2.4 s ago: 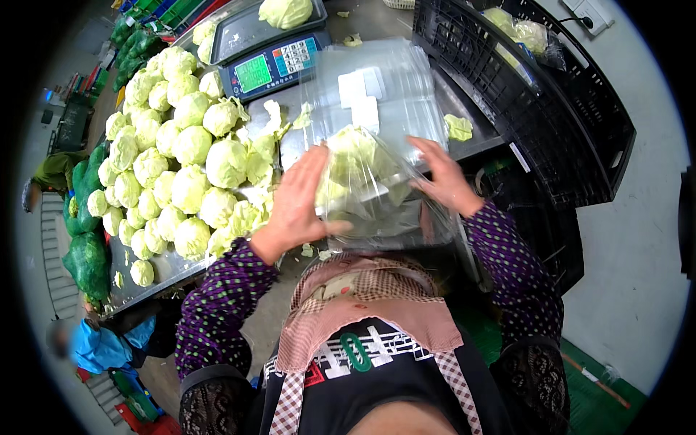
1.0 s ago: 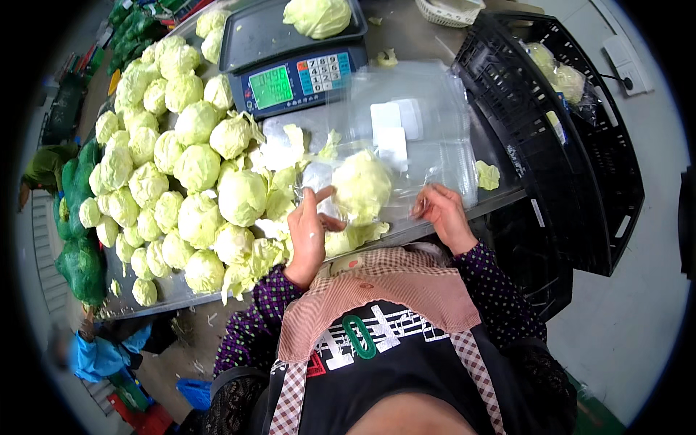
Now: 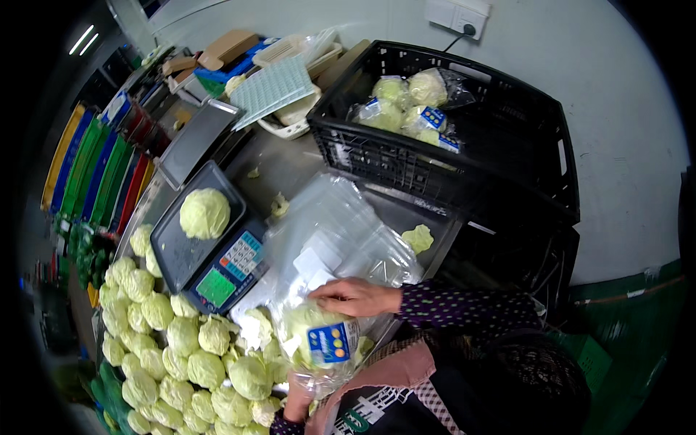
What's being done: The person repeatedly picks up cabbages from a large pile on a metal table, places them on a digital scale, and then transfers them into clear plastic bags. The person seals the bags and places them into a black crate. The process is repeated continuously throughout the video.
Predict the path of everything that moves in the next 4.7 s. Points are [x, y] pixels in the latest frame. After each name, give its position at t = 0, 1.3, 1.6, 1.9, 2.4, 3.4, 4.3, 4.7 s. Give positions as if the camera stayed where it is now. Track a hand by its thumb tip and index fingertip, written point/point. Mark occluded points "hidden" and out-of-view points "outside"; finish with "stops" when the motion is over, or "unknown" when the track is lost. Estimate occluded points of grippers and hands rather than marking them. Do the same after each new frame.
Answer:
cabbage: [204, 213] [212, 204] [208, 297] [244, 337] stops
cabbage: [178, 364] [178, 364] [178, 364] [178, 364] [179, 367] [177, 247] [274, 304] [320, 314]
cabbage: [159, 312] [159, 312] [159, 312] [159, 312] [159, 312] [166, 314] [166, 243] [166, 243]
left hand: [336, 365]/[311, 335] [322, 317]/[293, 310] [240, 334]/[215, 336] [234, 358]/[210, 359] [181, 370]/[189, 372] [150, 315]/[155, 315] [282, 343]/[226, 308] [262, 341]/[255, 336]
right hand: [324, 308]/[310, 289] [201, 213]/[195, 178] [203, 301]/[188, 278] [246, 342]/[219, 322] [170, 370]/[174, 352] [180, 227]/[174, 187] [278, 276]/[260, 288] [335, 268]/[306, 289]

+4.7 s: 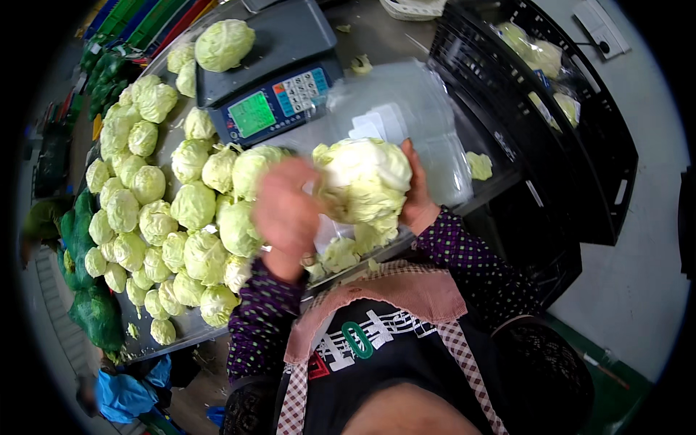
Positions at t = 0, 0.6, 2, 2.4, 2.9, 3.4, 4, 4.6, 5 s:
cabbage: [364, 182] [452, 246] [420, 192] [379, 171] [382, 160] [346, 223] [339, 226] [329, 194] [336, 191]
clear plastic bag: hidden [378, 156] [386, 165] [379, 162] [378, 158] [352, 211] [343, 216] [348, 207] [358, 224]
left hand: [303, 177]/[297, 168] [392, 199]/[390, 182] [408, 214]/[433, 167] [403, 219]/[426, 195] [346, 195]/[348, 190] [329, 239]/[327, 230] [325, 267]/[313, 252] [292, 272]/[265, 282] [307, 300]/[315, 283]
right hand: [415, 139]/[365, 148] [488, 216]/[453, 216] [446, 194]/[438, 170] [425, 138]/[440, 119] [427, 105]/[436, 109] [416, 235]/[416, 207] [357, 170]/[357, 148] [411, 196]/[417, 178] [425, 240]/[420, 226]

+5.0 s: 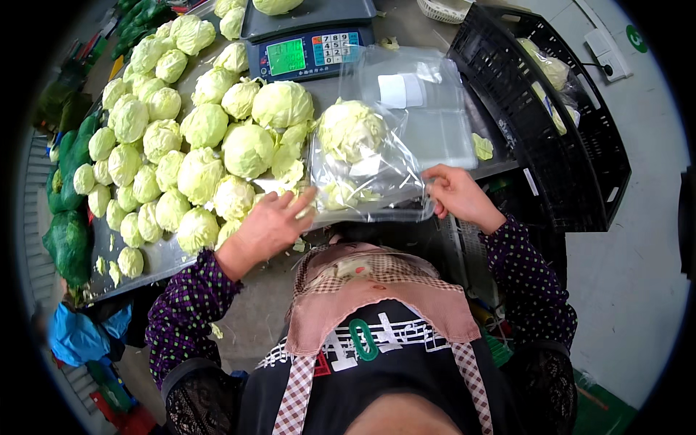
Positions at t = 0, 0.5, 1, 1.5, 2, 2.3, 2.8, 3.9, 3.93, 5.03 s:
cabbage: [350, 130] [354, 143] [366, 179] [353, 178] [331, 157] [331, 163] [354, 183] [567, 133] [560, 134] hidden
clear plastic bag: [364, 165] [377, 176] [377, 205] [368, 215] [326, 154] [324, 161] [351, 181] [571, 129] [564, 131] hidden
cabbage: [277, 4] [277, 4] [277, 4] [277, 4] [277, 4] [277, 4] [277, 4] [277, 4] [277, 4] [261, 6]
left hand: [296, 231]/[310, 210] [315, 237]/[325, 225] [351, 273]/[352, 265] [323, 281]/[311, 258] [316, 192]/[261, 146] [283, 174]/[300, 170] [299, 169]/[311, 184] [465, 140]/[463, 139] [458, 140]/[456, 140] [417, 173]/[409, 153]
right hand: [428, 189]/[423, 179] [456, 193]/[448, 182] [367, 277]/[368, 265] [507, 299]/[502, 285] [382, 143]/[363, 102] [378, 139]/[375, 140] [388, 138]/[393, 134] [588, 143]/[566, 136] [584, 145]/[562, 140] [245, 4]/outside

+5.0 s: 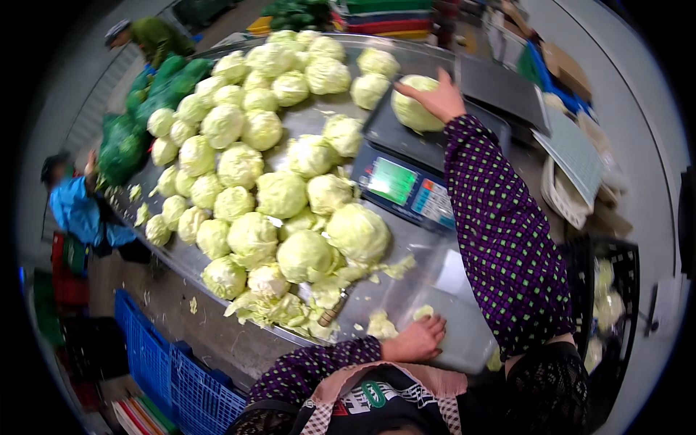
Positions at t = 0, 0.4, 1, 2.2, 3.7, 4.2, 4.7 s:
cabbage: [418, 103] [489, 182] [454, 362] [444, 280] [375, 375] [373, 380] [374, 361]
clear plastic bag: hidden hidden [442, 290] [429, 271] [379, 399] [373, 404] [382, 343]
left hand: [435, 349]/[442, 329] [435, 339]/[435, 331] [422, 335]/[428, 331] [400, 316]/[409, 310] [329, 411]/[325, 408] [316, 415]/[322, 405] [355, 347]/[361, 333]
right hand: [403, 89]/[442, 72] [529, 181]/[504, 171] [493, 369]/[470, 347] [448, 275]/[479, 282] [341, 430]/[344, 421] outside [425, 361]/[427, 353]

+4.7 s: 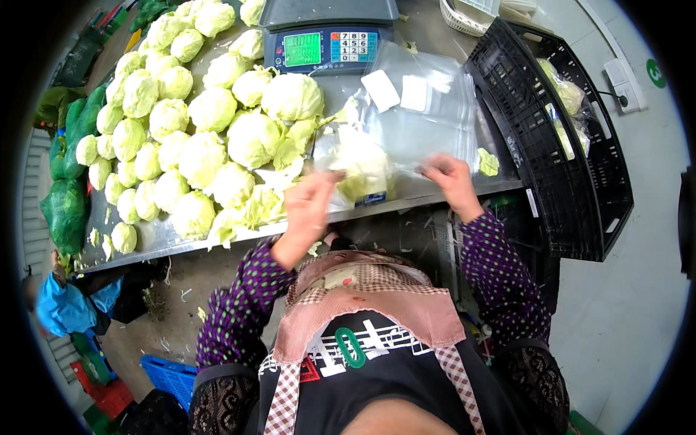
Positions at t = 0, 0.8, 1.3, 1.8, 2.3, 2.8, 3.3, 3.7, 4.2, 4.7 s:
cabbage: [361, 171] [360, 180] [443, 122] hidden hidden hidden hidden hidden hidden hidden
clear plastic bag: [364, 174] [360, 187] [420, 126] hidden hidden hidden hidden hidden hidden hidden
cabbage: [148, 201] [148, 201] [148, 201] [148, 201] [148, 201] [151, 203] [276, 40] [344, 5] outside [425, 70]
cabbage: [124, 237] [124, 237] [124, 237] [124, 237] [124, 237] [124, 237] [122, 235] [126, 243] [198, 37] [299, 0]
left hand: [337, 181]/[337, 170] [317, 199]/[320, 214] [377, 137]/[383, 147] [467, 161]/[462, 152] [164, 184]/[150, 200] [141, 206]/[150, 208] [126, 225]/[114, 250] [122, 241]/[125, 242] [201, 29]/[176, 35] [313, 0]/outside
right hand: [418, 178]/[415, 170] [393, 172]/[391, 167] [427, 160]/[453, 106] [596, 152]/[593, 153] [589, 105]/[603, 110] [265, 143]/[259, 130] [282, 6]/[273, 21] outside [304, 3]/outside [462, 57]/[423, 55]

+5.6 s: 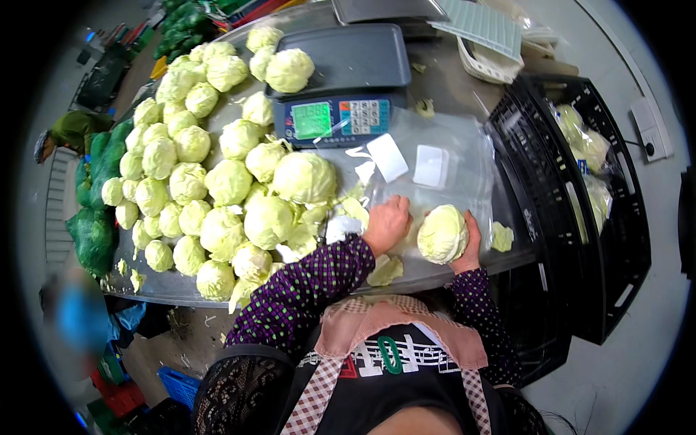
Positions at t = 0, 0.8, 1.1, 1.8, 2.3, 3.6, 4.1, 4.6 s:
cabbage: [443, 234] [446, 231] [444, 229] [445, 210] [404, 197] [389, 200] [380, 226] [366, 266]
cabbage: [289, 70] [289, 70] [289, 70] [289, 70] [289, 70] [426, 225] [419, 208] [417, 215]
clear plastic bag: [402, 185] [407, 178] [407, 177] [411, 197] [414, 190] [419, 209] [419, 201] [401, 228]
left hand: [406, 217]/[402, 213] [409, 226]/[405, 220] [398, 205]/[395, 185] [425, 225]/[441, 168] [405, 240]/[417, 214] [396, 239]/[415, 191] [374, 231]/[359, 227] [328, 158]/[294, 177]
right hand: [469, 213]/[440, 210] [470, 208]/[438, 207] [469, 206]/[439, 205] [471, 230]/[495, 179] [381, 115]/[377, 84] [455, 200]/[464, 178] [465, 167]/[472, 171] [474, 150]/[489, 153]

